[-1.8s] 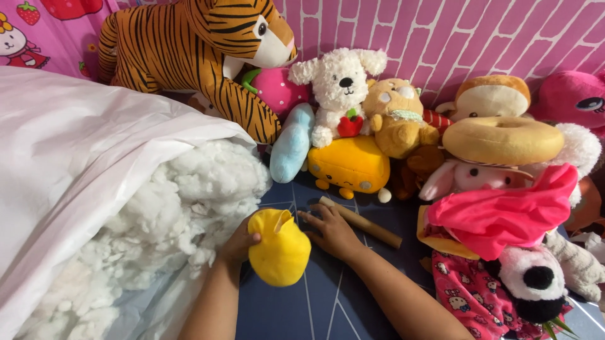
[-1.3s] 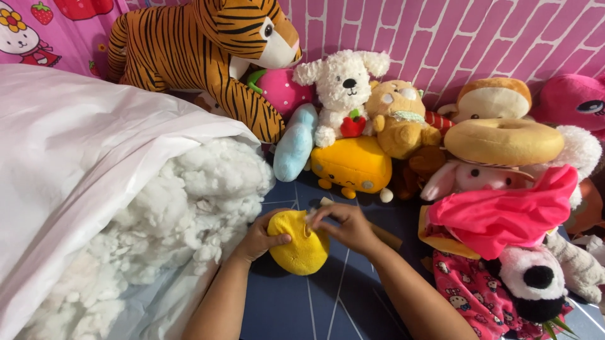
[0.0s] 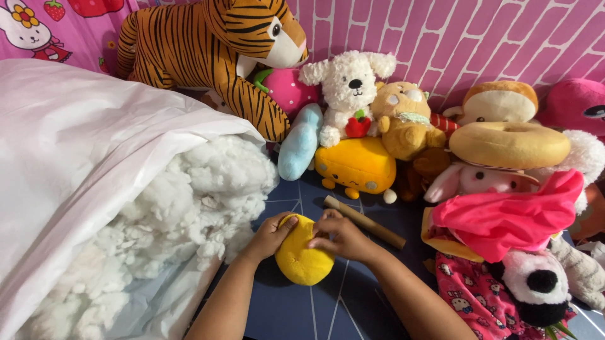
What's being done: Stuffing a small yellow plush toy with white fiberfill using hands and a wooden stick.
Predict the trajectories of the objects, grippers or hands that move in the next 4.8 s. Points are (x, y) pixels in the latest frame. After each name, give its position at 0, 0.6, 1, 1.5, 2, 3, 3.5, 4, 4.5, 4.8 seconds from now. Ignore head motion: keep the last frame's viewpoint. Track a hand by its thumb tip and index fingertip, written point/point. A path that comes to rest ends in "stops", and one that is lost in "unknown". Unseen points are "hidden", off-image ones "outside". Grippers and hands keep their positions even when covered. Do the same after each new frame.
small yellow plush toy: (303, 250) (226, 318) (207, 313) (261, 274) (312, 233) (303, 239) (306, 237) stops
small clump of white fiberfill: hidden hidden (199, 244) (309, 222) (338, 201) (339, 217) (340, 213) (337, 212) (345, 209) (337, 212)
left hand: (294, 216)/(304, 223) (180, 310)/(210, 299) (152, 312)/(179, 294) (232, 251)/(247, 247) (302, 196)/(310, 200) (302, 203)/(311, 209) (300, 203)/(308, 206) stops
right hand: (309, 249)/(313, 241) (268, 273)/(260, 254) (205, 282)/(191, 267) (296, 258)/(281, 238) (345, 212)/(340, 185) (321, 234)/(314, 230) (315, 245)/(320, 243) (329, 229)/(325, 222) (324, 234)/(316, 230) (318, 229)/(323, 220)

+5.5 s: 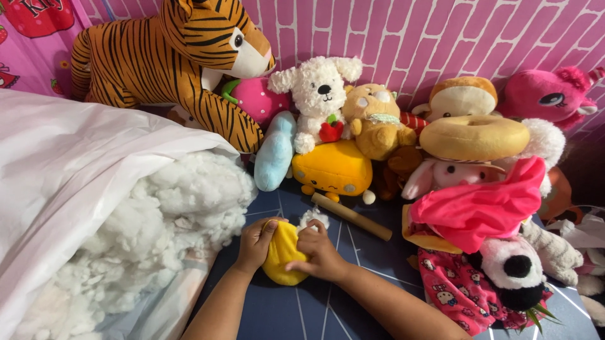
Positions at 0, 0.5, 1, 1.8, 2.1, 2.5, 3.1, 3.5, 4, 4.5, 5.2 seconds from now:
small yellow plush toy: (285, 254) (287, 257) (287, 257) (286, 250) (287, 252) (285, 259) (288, 260) (299, 231) (296, 238) (283, 226) (296, 242)
left hand: (275, 222)/(283, 222) (274, 219)/(284, 222) (276, 218)/(287, 229) (268, 220)/(278, 221) (271, 215)/(280, 226) (279, 222)/(286, 226) (285, 226)/(293, 229) (293, 229)/(285, 208) (301, 240)/(286, 211) (287, 225)/(270, 212) (306, 245)/(293, 204)
right hand: (285, 271)/(306, 263) (310, 233)/(295, 224) (303, 256)/(295, 240) (295, 253)/(303, 228) (302, 235)/(301, 230) (286, 273)/(310, 272) (287, 272)/(303, 272) (313, 232)/(310, 225) (303, 239)/(304, 245) (291, 255)/(305, 240) (298, 265)/(303, 255)

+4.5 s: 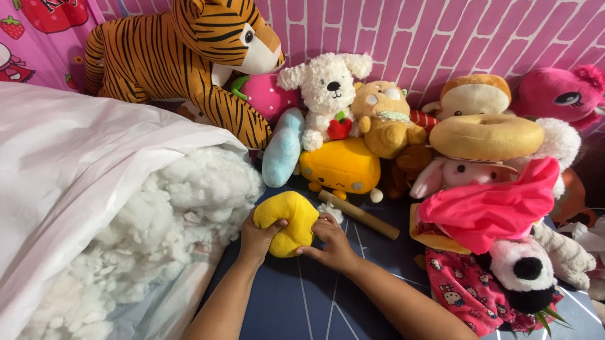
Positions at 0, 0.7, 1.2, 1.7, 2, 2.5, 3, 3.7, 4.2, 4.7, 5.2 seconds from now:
small yellow plush toy: (286, 223) (299, 239) (303, 232) (303, 231) (300, 237) (280, 226) (287, 235) (298, 250) (293, 239) (302, 257) (291, 241)
small clump of white fiberfill: (330, 212) (330, 212) (330, 212) (330, 212) (330, 212) (317, 220) (315, 225) (327, 234) (323, 234) (327, 237) (318, 236)
left hand: (291, 222)/(274, 209) (309, 242)/(297, 201) (309, 238)/(290, 197) (300, 229)/(285, 197) (299, 228)/(290, 201) (264, 213)/(264, 198) (283, 223)/(279, 208) (301, 244)/(296, 219) (291, 233)/(281, 222) (304, 253)/(293, 235) (289, 232)/(281, 215)
right hand: (294, 252)/(308, 238) (301, 262)/(305, 253) (304, 245)/(309, 226) (308, 237)/(312, 227) (314, 241)/(311, 231) (317, 226)/(315, 213) (320, 235)/(310, 234) (313, 238)/(324, 223) (328, 233)/(311, 225) (311, 238)/(329, 227) (315, 239)/(310, 236)

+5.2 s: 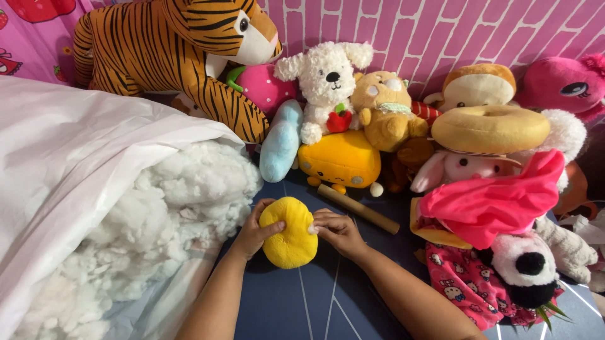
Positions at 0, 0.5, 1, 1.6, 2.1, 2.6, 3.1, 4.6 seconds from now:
small yellow plush toy: (288, 232) (298, 237) (301, 249) (291, 227) (292, 227) (298, 238) (291, 242) (303, 227)
left hand: (286, 223)/(278, 206) (298, 235)/(292, 208) (303, 249)/(299, 220) (292, 225)/(281, 204) (285, 218)/(275, 211) (299, 232)/(292, 204) (296, 230)/(288, 219) (309, 232)/(290, 208)
right hand: (313, 230)/(307, 227) (315, 223)/(323, 220) (306, 231)/(320, 223) (298, 237)/(308, 213) (298, 236)/(314, 224) (298, 253)/(306, 238) (294, 260)/(301, 245) (307, 221)/(318, 197)

